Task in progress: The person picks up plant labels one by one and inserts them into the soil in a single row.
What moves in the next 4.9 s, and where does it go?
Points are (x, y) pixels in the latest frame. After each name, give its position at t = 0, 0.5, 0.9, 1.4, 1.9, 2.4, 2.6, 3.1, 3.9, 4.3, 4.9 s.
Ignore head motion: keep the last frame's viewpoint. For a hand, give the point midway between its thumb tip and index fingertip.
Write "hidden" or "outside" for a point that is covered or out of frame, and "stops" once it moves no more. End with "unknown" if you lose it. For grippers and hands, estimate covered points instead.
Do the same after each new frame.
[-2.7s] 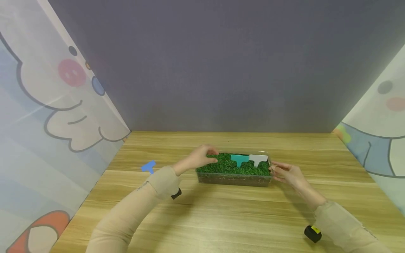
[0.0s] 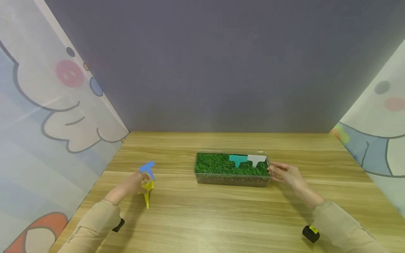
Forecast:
yellow T-shaped plant label: (146, 190) (146, 190) (147, 190) (147, 190) (147, 190) (148, 191) (149, 188) (154, 185) (166, 171) (171, 165) (181, 157)
left hand: (144, 190) (144, 194) (144, 194) (142, 195) (143, 194) (144, 189) (145, 186) (150, 181) (162, 168) (167, 162) (177, 155)

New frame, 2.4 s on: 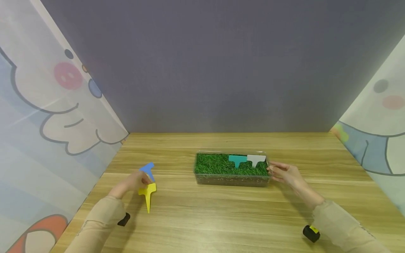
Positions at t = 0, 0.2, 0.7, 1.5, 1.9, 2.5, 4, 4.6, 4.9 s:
yellow T-shaped plant label: (147, 193) (149, 190) (154, 186) (165, 172) (171, 166) (180, 158) (211, 153) (217, 154) (219, 155)
left hand: (144, 191) (144, 188) (150, 182) (161, 169) (166, 163) (176, 155) (210, 149) (218, 150) (220, 151)

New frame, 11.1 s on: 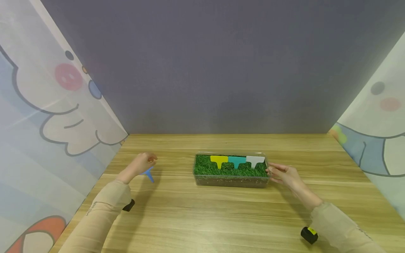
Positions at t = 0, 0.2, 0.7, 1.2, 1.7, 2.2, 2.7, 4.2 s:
left hand: (152, 163) (150, 164) (149, 165) (147, 169) (146, 172) (144, 172) (143, 174) (149, 164)

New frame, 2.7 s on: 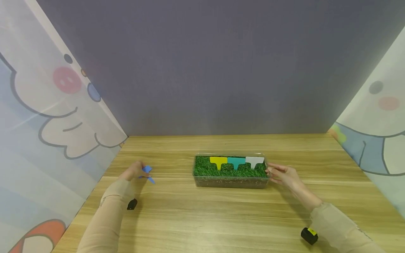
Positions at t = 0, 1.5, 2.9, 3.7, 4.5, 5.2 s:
blue T-shaped plant label: (146, 173) (151, 169) (172, 156) (187, 152) (197, 153) (199, 156)
left hand: (143, 176) (149, 166) (171, 154) (187, 148) (198, 152) (199, 155)

